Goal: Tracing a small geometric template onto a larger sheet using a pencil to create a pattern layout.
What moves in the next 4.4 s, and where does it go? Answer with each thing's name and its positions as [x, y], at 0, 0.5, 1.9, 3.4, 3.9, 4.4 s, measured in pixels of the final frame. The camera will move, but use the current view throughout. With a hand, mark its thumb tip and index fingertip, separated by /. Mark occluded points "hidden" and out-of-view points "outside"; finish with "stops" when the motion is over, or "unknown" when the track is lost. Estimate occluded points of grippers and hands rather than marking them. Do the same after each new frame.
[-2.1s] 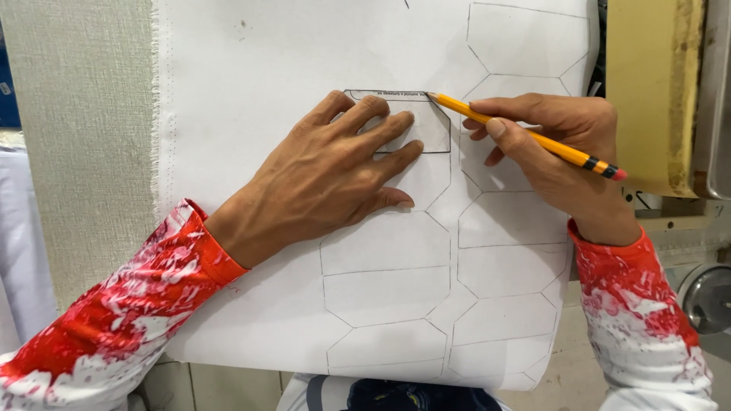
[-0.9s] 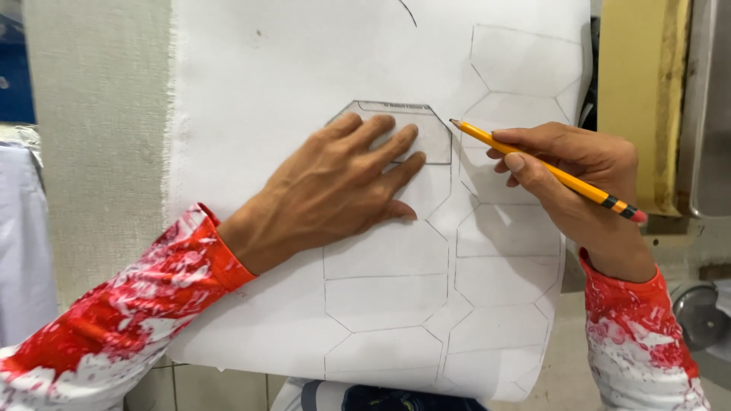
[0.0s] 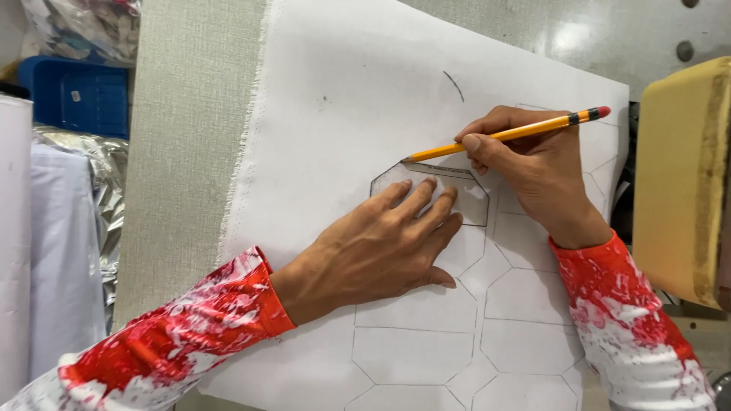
yellow pencil: [507, 135] [524, 140] [590, 169] [445, 195] [442, 200] [439, 221]
left hand: [459, 288]/[444, 217] [463, 288]/[445, 220] [462, 283]/[434, 222] [413, 203]/[436, 203] [417, 205]/[442, 181] [427, 200]/[411, 212]
right hand: [463, 136]/[461, 142] [475, 139]/[476, 145] [545, 154]/[536, 154] [456, 202]/[438, 200] [449, 207]/[433, 202] [445, 211]/[444, 208]

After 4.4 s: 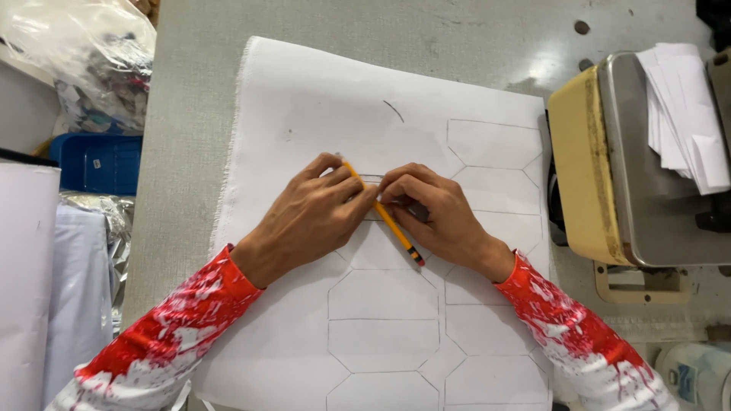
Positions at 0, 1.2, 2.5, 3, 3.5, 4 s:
yellow pencil: [382, 211] [259, 224] [306, 211] [305, 211] [308, 208] [308, 215]
left hand: [369, 195]/[358, 206] [286, 204]/[290, 199] [337, 200]/[335, 197] [332, 201]/[340, 193] [335, 195]/[339, 191] [334, 202]/[339, 196]
right hand: [390, 206]/[386, 202] [383, 200]/[370, 199] [378, 209]/[361, 208] stops

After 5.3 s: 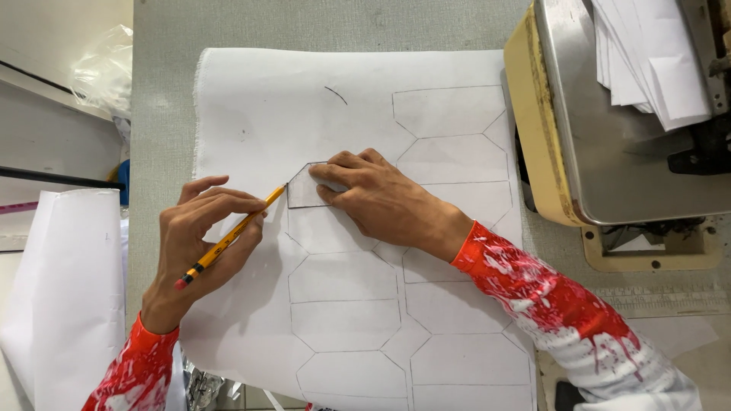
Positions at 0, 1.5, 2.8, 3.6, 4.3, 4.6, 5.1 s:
yellow pencil: [231, 236] [240, 250] [252, 267] [239, 267] [248, 262] [246, 259] [234, 275]
clear plastic template: [339, 185] [328, 191] [330, 185] [328, 185] [328, 185] [328, 186] [332, 163]
left hand: [258, 218]/[263, 213] [254, 229]/[257, 228] [260, 243]/[260, 246] [257, 246]/[254, 247] [257, 239]/[256, 243] [259, 238]/[253, 240] [251, 259]/[258, 241]
right hand: [338, 200]/[322, 197] [335, 205]/[314, 205] [350, 194]/[331, 202] [349, 193]/[326, 201] [347, 195]/[314, 198] [344, 197]/[311, 199] [362, 177]/[329, 180]

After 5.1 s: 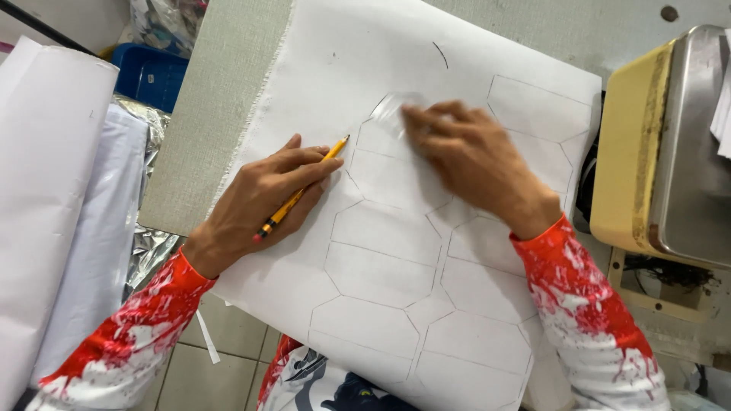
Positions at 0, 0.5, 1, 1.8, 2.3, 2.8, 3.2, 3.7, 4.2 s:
yellow pencil: [302, 190] [311, 180] [407, 61] [388, 56] [392, 58] [385, 58] [390, 63] [394, 59] [398, 60]
clear plastic template: [416, 119] [491, 105] [486, 116] [464, 107] [442, 112] [438, 102] [435, 96] [437, 88] [440, 88]
left hand: [322, 181]/[339, 164] [347, 186]/[351, 158] [424, 78]/[442, 48] [415, 72]/[427, 37] [416, 73]/[428, 42] [411, 72]/[418, 39] [408, 72]/[429, 47] [417, 83]/[435, 42] [420, 80]/[440, 42]
right hand: [438, 143]/[405, 134] [497, 112]/[508, 79] [499, 106]/[499, 91] [462, 118]/[476, 89] [453, 128]/[455, 89] [449, 115]/[472, 85] [462, 108]/[471, 83] [465, 113]/[474, 88] [467, 115]/[476, 87]

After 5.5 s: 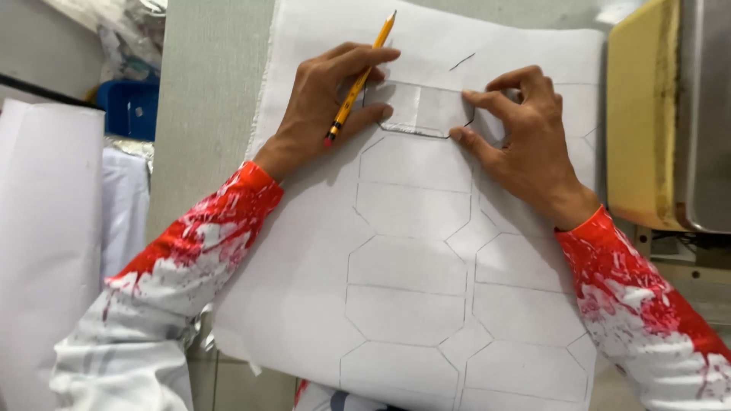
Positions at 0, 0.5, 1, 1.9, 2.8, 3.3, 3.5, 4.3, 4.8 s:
yellow pencil: [360, 79] [369, 82] [366, 85] [368, 82] [372, 83] [372, 84] [372, 85] [374, 80] [386, 76]
clear plastic template: [419, 110] [427, 110] [424, 110] [425, 109] [429, 110] [429, 109] [429, 109] [434, 103] [442, 101]
left hand: [397, 107]/[397, 54] [403, 106]/[406, 58] [398, 103]/[399, 62] [399, 101]/[400, 60] [404, 102]/[405, 61] [404, 101]/[407, 61] [403, 101]/[407, 62] [404, 96]/[413, 56] [416, 95]/[427, 53]
right hand: [454, 131]/[468, 94] [465, 120]/[475, 92] [462, 120]/[472, 93] [462, 121]/[475, 92] [463, 123]/[476, 93] [465, 122]/[478, 93] [465, 122]/[477, 92] [473, 113]/[454, 109] [475, 131]/[437, 109]

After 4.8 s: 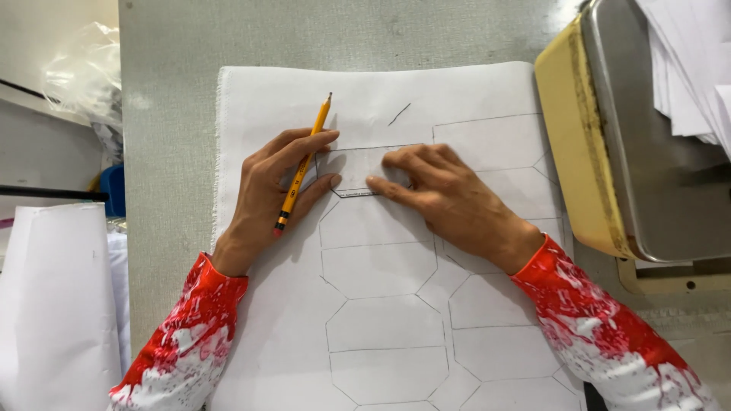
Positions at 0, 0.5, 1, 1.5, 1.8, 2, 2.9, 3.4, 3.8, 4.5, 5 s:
yellow pencil: [304, 164] [318, 174] [368, 208] [371, 212] [371, 219] [387, 231] [466, 215] [420, 215] [419, 208] [408, 216] [405, 214]
clear plastic template: [369, 170] [375, 168] [373, 171] [369, 174] [362, 176] [356, 180] [358, 176] [363, 180] [360, 177] [360, 181] [368, 171]
left hand: [340, 173]/[337, 136] [341, 172]/[355, 141] [361, 201]/[383, 164] [365, 205]/[368, 157] [362, 207]/[363, 165] [359, 208]/[362, 171] [360, 215]/[379, 209] [375, 225]/[380, 212] [379, 233]/[386, 205] [381, 238]/[393, 196] [380, 231]/[395, 188]
right hand: [414, 186]/[367, 177] [402, 186]/[373, 184] [405, 185]/[385, 186] [399, 191]/[387, 191] [397, 198]/[373, 192] [397, 213]/[384, 208] [431, 190]/[438, 189] [405, 196]/[393, 187] [403, 193]/[392, 187] [402, 195]/[390, 186] [401, 187]/[396, 182]

